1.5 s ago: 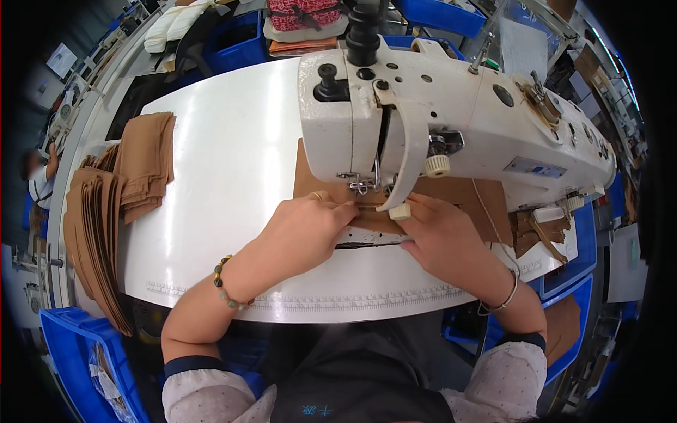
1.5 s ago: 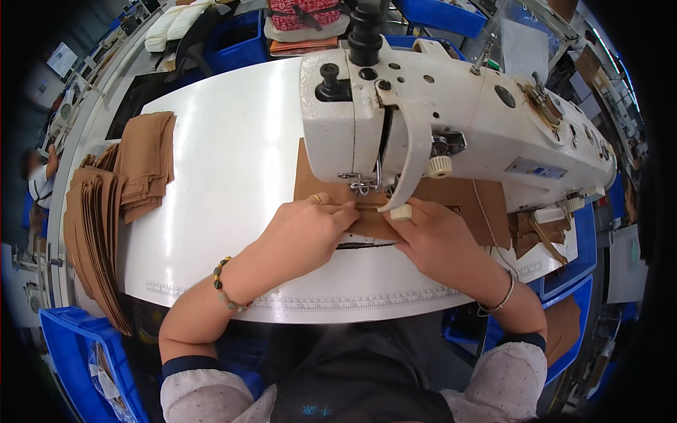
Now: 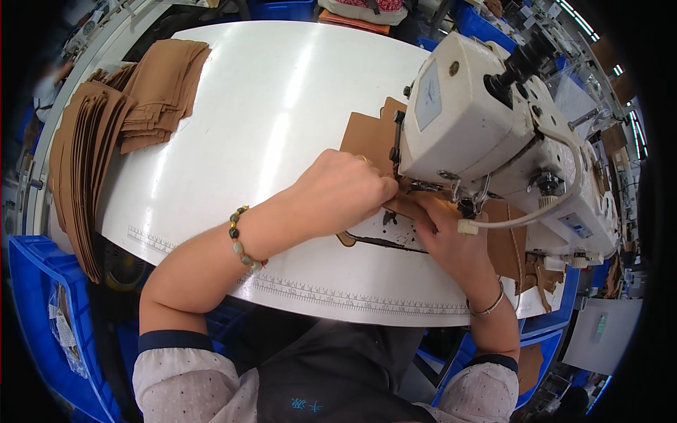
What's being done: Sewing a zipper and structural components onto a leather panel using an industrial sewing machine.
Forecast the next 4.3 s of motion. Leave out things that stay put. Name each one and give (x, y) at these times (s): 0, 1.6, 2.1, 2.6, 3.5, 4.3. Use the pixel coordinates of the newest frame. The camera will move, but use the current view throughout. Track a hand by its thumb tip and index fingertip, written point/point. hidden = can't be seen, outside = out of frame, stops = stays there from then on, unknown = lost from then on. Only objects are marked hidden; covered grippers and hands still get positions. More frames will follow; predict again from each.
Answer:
left hand: (378, 198)/(376, 192) (379, 231)/(386, 194) (387, 227)/(390, 190) (383, 226)/(390, 191) (380, 221)/(392, 191) (382, 231)/(388, 192)
right hand: (421, 219)/(419, 199) (392, 260)/(417, 196) (626, 217)/(622, 215) (625, 239)/(619, 233) (621, 247)/(613, 241) (462, 245)/(467, 237)

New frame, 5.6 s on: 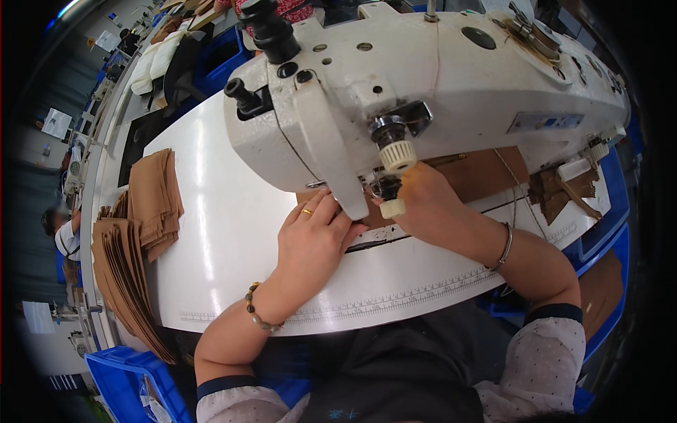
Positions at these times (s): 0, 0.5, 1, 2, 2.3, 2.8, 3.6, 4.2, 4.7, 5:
brown leather panel with zipper: (423, 178) (429, 177) (423, 186) (422, 188) (424, 187) (418, 188) (420, 180) (419, 228) (415, 239) (409, 240)
left hand: (359, 228)/(349, 205) (359, 227)/(350, 203) (362, 225)/(352, 197) (356, 225)/(348, 200) (357, 225)/(348, 200) (358, 224)/(344, 211) (356, 221)/(345, 198) (393, 304)/(395, 287) (387, 319)/(393, 312) (379, 318)/(375, 314)

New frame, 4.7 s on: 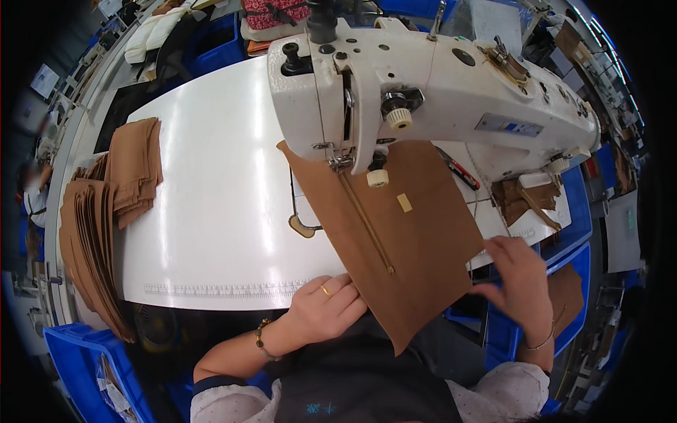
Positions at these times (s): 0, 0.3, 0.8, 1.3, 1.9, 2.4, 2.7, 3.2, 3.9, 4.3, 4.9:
brown leather panel with zipper: (386, 224) (380, 225) (378, 222) (376, 231) (400, 221) (399, 218) (395, 221) (389, 230) (375, 240) stops
red and black thread snips: (458, 169) (458, 169) (458, 169) (458, 169) (458, 169) (458, 169) (458, 169) (465, 187) (459, 173) stops
left hand: (356, 299)/(362, 291) (348, 297)/(346, 290) (346, 296)/(349, 285) (339, 305)/(348, 285) (363, 300)/(356, 291) (363, 301)/(356, 293) (360, 304)/(353, 297) (346, 318)/(354, 294) (302, 305)/(312, 297) (334, 280)/(326, 228) (343, 262)/(332, 196)
right hand: (473, 296)/(481, 249) (393, 317)/(369, 288) unknown

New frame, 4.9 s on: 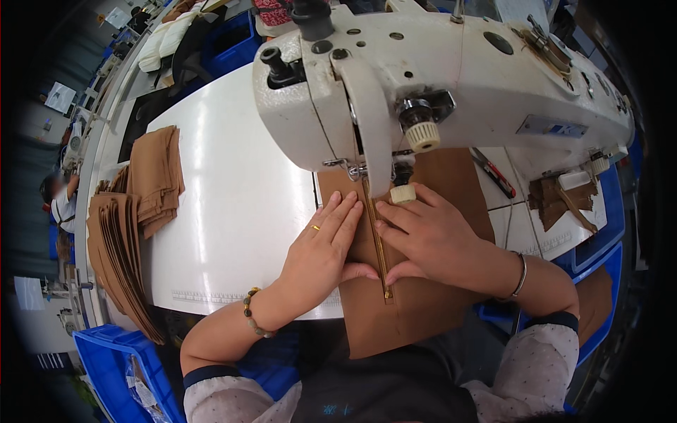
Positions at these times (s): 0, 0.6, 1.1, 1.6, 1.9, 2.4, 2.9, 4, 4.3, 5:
brown leather panel with zipper: (404, 249) (405, 247) (404, 250) (404, 252) (403, 250) (401, 246) (402, 243) (406, 234) (400, 223) (396, 195)
left hand: (371, 271)/(358, 202) (369, 265)/(356, 197) (369, 264)/(357, 199) (366, 263)/(361, 201) (367, 263)/(360, 198) (369, 258)/(360, 192) (366, 254)/(360, 189) (371, 288)/(370, 231) (370, 273)/(368, 215) (367, 236)/(356, 184)
right hand: (393, 277)/(384, 225) (391, 262)/(390, 213) (388, 261)/(380, 208) (388, 261)/(380, 208) (387, 259)/(379, 207) (385, 253)/(382, 205) (384, 252)/(381, 201) (397, 294)/(388, 238) (393, 280)/(383, 222) (387, 246)/(389, 200)

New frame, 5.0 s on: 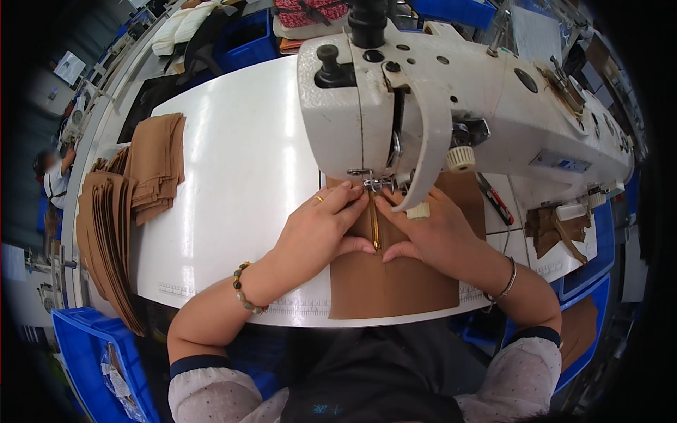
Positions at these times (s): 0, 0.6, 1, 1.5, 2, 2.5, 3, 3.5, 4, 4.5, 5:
brown leather panel with zipper: (400, 211) (402, 208) (400, 210) (400, 210) (399, 201) (397, 191) (397, 183) (391, 179) (388, 181) (393, 185) (398, 189)
left hand: (367, 249)/(362, 197) (359, 240)/(357, 202) (359, 256)/(365, 225) (356, 257)/(367, 222) (337, 240)/(365, 210) (340, 226)/(368, 201) (338, 222)/(362, 197) (307, 199)/(314, 189) (357, 226)/(360, 217) (348, 241)/(347, 240) (335, 226)/(329, 208)
right hand: (386, 260)/(391, 216) (386, 274)/(387, 222) (388, 282)/(387, 227) (388, 281)/(387, 227) (387, 267)/(385, 215) (390, 251)/(392, 204) (389, 264)/(385, 224) (395, 244)/(387, 230) (402, 222)/(401, 213) (400, 228)/(388, 215) (389, 251)/(374, 221)

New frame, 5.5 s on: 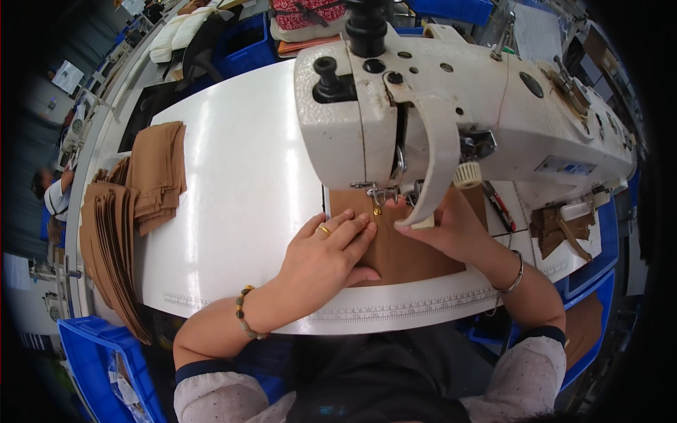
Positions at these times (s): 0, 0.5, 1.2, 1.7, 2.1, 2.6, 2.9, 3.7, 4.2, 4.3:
brown leather panel with zipper: (400, 198) (397, 193) (396, 194) (397, 190) (397, 188) (401, 193) (417, 211) (423, 235) (422, 241) (420, 243)
red and black thread snips: (500, 207) (500, 207) (500, 207) (500, 207) (500, 207) (514, 215) (527, 226) (541, 232) (546, 250) (546, 250)
left hand: (370, 276)/(371, 225) (371, 274)/(370, 225) (371, 251)/(368, 206) (372, 250)/(369, 204) (374, 247)/(368, 202) (422, 271)/(426, 224) (417, 297)/(413, 232) (344, 303)/(344, 267) (369, 274)/(356, 214) (367, 275)/(356, 215)
right hand: (403, 225)/(405, 220) (388, 264)/(383, 226) (387, 245)/(388, 212) (387, 244)/(383, 208) (387, 240)/(381, 203) (511, 241)/(510, 226) (527, 243)/(527, 233) (538, 248)/(540, 237) (395, 261)/(388, 205) (391, 265)/(388, 210)

